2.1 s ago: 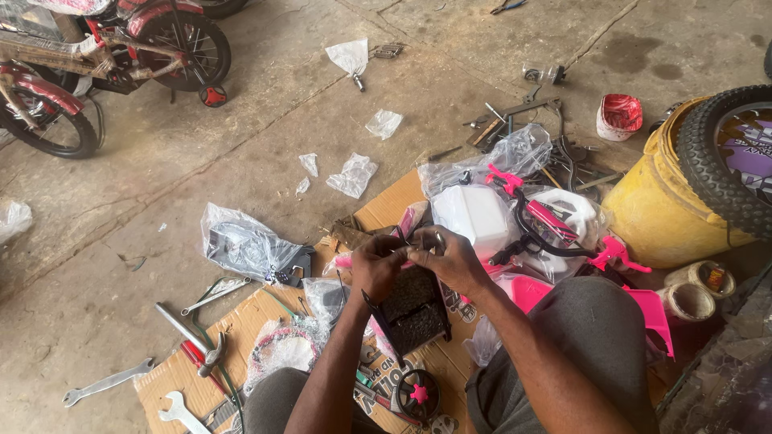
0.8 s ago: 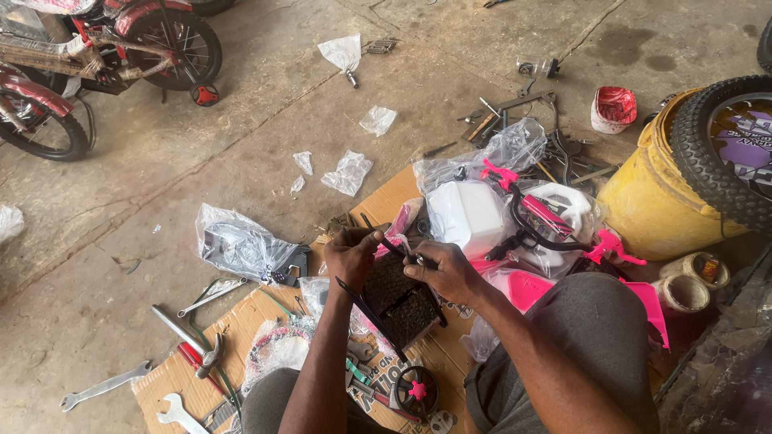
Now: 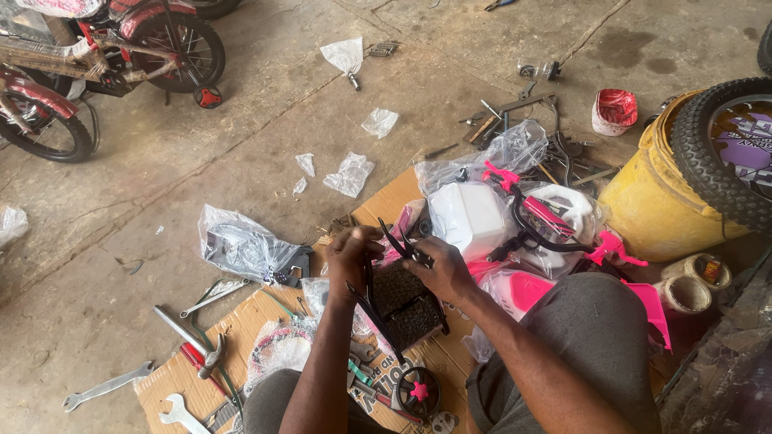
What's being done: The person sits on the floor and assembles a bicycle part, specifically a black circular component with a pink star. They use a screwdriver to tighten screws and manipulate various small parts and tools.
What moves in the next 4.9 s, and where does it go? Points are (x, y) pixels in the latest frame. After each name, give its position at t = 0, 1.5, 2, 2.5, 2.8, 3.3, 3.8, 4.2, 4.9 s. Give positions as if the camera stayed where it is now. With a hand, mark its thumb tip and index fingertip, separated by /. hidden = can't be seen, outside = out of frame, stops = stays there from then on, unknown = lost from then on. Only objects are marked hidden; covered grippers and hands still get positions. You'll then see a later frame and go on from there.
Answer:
pink padded seat with black rack: (402, 300) (403, 296) (402, 296) (401, 296) (399, 294) (402, 297) (413, 250) (470, 124) (556, 122)
left hand: (359, 229)/(372, 230) (354, 232)/(381, 234) (371, 229)/(373, 239) (349, 223)/(370, 228) (354, 220)/(371, 225) (349, 226)/(373, 234) (306, 247)/(318, 232) (373, 242)/(373, 239) (381, 262)/(376, 262)
right hand: (404, 264)/(407, 247) (402, 259)/(404, 243) (397, 266)/(395, 244) (390, 259)/(402, 234) (388, 260)/(403, 231) (387, 262)/(404, 253) (430, 188)/(434, 192) (525, 70)/(527, 87) (514, 173)/(529, 161)

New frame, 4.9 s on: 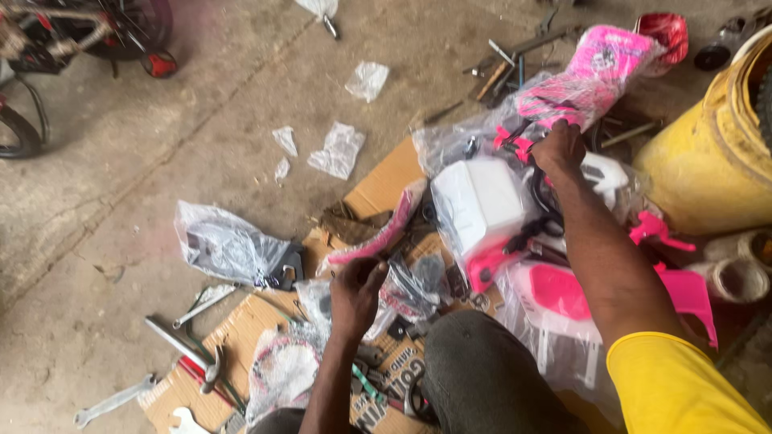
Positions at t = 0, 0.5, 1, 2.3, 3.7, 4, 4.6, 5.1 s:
pink padded seat with black rack: (589, 80) (576, 100) stops
clear plastic parts bag with red print: (407, 287) (407, 287) (407, 287) (357, 261) (343, 294) (363, 287) (380, 243) (362, 310)
left hand: (382, 265)/(377, 262) (358, 276)/(353, 272) (325, 292)/(322, 287) (334, 265)/(322, 267) (349, 268)/(341, 276) (343, 266)/(334, 277) (382, 280)/(377, 281) (346, 274)/(346, 290)
right hand: (530, 139)/(549, 123) (485, 194)/(494, 174) (408, 212)/(397, 206) (398, 275)/(388, 263) (403, 250)/(411, 244) (372, 297)/(366, 287) (383, 244)/(380, 245) (395, 299)/(384, 278)

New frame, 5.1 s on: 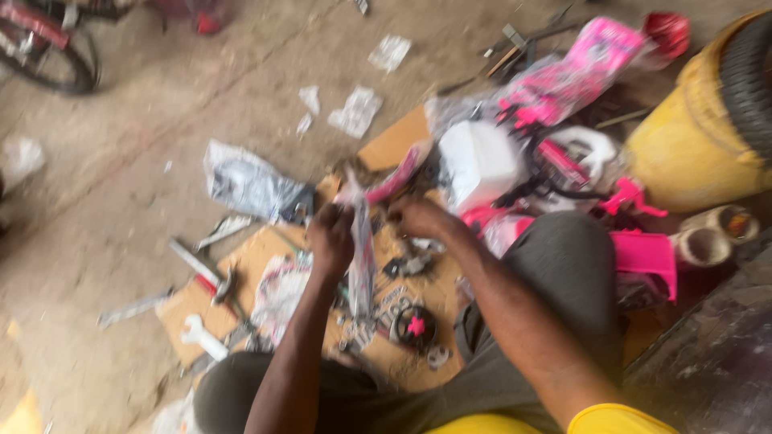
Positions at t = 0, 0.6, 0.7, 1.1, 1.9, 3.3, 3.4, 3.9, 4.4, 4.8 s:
clear plastic parts bag with red print: (359, 247) (377, 272) (358, 257) (360, 259) (341, 255) (357, 222) (365, 235) (382, 228) (409, 230) (403, 231)
left hand: (349, 205)/(347, 221) (332, 182)/(334, 193) (322, 182)/(328, 185) (352, 198)/(347, 205) (341, 219)/(320, 229) (334, 170)/(345, 193) (346, 177)/(353, 199) (364, 196)/(374, 212) (397, 211)/(403, 230) (452, 246)/(433, 255)
right hand: (390, 238)/(383, 221) (361, 208)/(361, 205) (387, 213)/(385, 207) (393, 242)/(391, 236) (335, 256)/(332, 247) (384, 231)/(373, 228) (365, 218)/(354, 214) (367, 226)/(381, 199) (390, 204)/(388, 201) (400, 216)/(391, 219)

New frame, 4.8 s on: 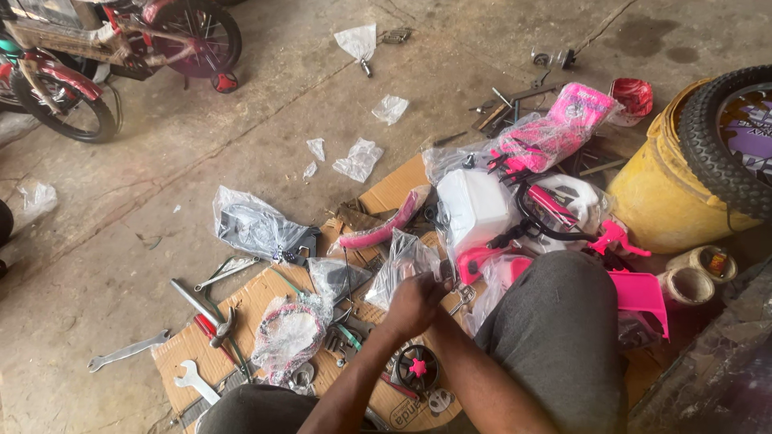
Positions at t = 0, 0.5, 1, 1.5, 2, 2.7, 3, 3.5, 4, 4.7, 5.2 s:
clear plastic parts bag with red print: (404, 268) (406, 286) (398, 291) (391, 292) (395, 293) (361, 280) (355, 288) (381, 277) (358, 283) (349, 271) (346, 267)
left hand: (452, 282)/(433, 292) (345, 240)/(362, 246) (335, 238)/(346, 247) (339, 246)/(349, 248) (343, 245)/(347, 247) (300, 246)/(308, 253) (289, 252)/(290, 257) (394, 265)/(375, 258) (338, 252)/(350, 262) (349, 266)/(339, 265) (334, 254)/(338, 255)
right hand: (401, 254)/(392, 257) (380, 265)/(372, 264) (374, 269)/(364, 268) (368, 267)/(356, 269) (371, 268)/(359, 271) (359, 265)/(345, 272) (362, 262)/(347, 270) (376, 258)/(363, 265) (361, 285)/(356, 282) (360, 278)/(364, 258) (363, 270)/(366, 256)

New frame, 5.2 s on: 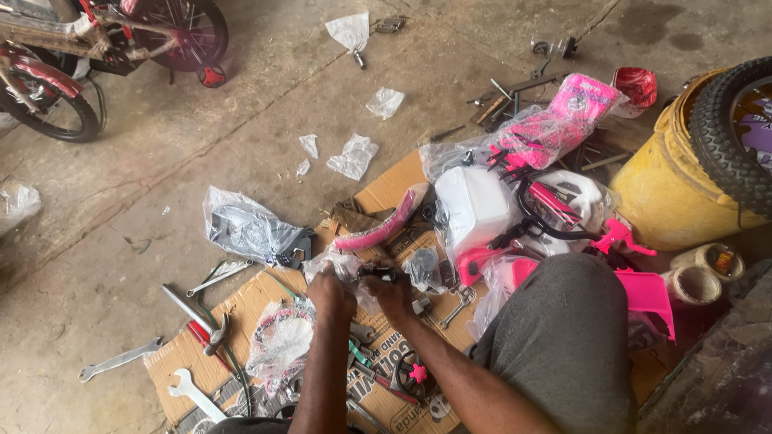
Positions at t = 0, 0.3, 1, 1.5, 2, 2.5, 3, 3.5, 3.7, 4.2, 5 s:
clear plastic parts bag with red print: (343, 271) (343, 275) (353, 286) (359, 291) (404, 265) (403, 268) (392, 276) (312, 259) (321, 237) (362, 248) (350, 240)
black bracket with bolt: (379, 274) (386, 276) (434, 249) (389, 248) stops
small silver metal clamp: hidden hidden hidden hidden hidden hidden hidden hidden (389, 274) (396, 269) (405, 256)
left hand: (329, 258)/(334, 260) (317, 254)/(326, 260) (302, 255)/(313, 258) (319, 254)/(330, 258) (384, 265)/(392, 273) (401, 258)/(402, 260) (347, 243)/(356, 239) (261, 253)/(273, 253) (283, 252)/(291, 247) (357, 254)/(351, 264) (318, 239)/(324, 236)
right hand: (360, 275)/(363, 259) (361, 275)/(363, 264) (445, 227)/(446, 225) (380, 264)/(375, 258) (371, 277)/(366, 275) (379, 258)/(377, 255) (355, 265)/(354, 258) (357, 258)/(359, 260) (377, 245)/(375, 250) (390, 249)/(392, 243) (402, 235)/(407, 229)

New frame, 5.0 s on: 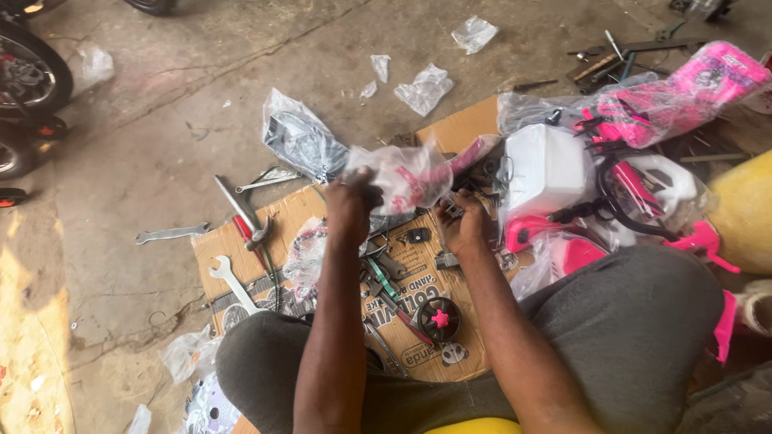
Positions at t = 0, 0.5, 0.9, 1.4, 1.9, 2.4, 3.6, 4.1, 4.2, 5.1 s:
clear plastic parts bag with red print: (401, 177) (407, 181) (283, 144) hidden hidden hidden hidden hidden hidden hidden
small silver metal clamp: (450, 207) (466, 193) (502, 186) (443, 202) (426, 205) (406, 214) (397, 194) (423, 191) (424, 193) (420, 200)
left hand: (369, 168)/(375, 167) (384, 176)/(391, 178) (227, 162)/(240, 165) (148, 188)/(153, 183) (110, 161)/(73, 144) (399, 216)/(400, 209) (408, 197)/(410, 188) (424, 204)/(425, 197) (424, 202)/(423, 198) (415, 206)/(415, 201)
right hand: (453, 185)/(459, 180) (467, 172)/(475, 161) (523, 167)/(522, 161) (451, 181)/(451, 180) (435, 193)/(431, 184) (409, 199)/(398, 194) (438, 188)/(429, 193) (431, 195)/(429, 188) (430, 193)/(429, 190) (426, 189)/(424, 195)

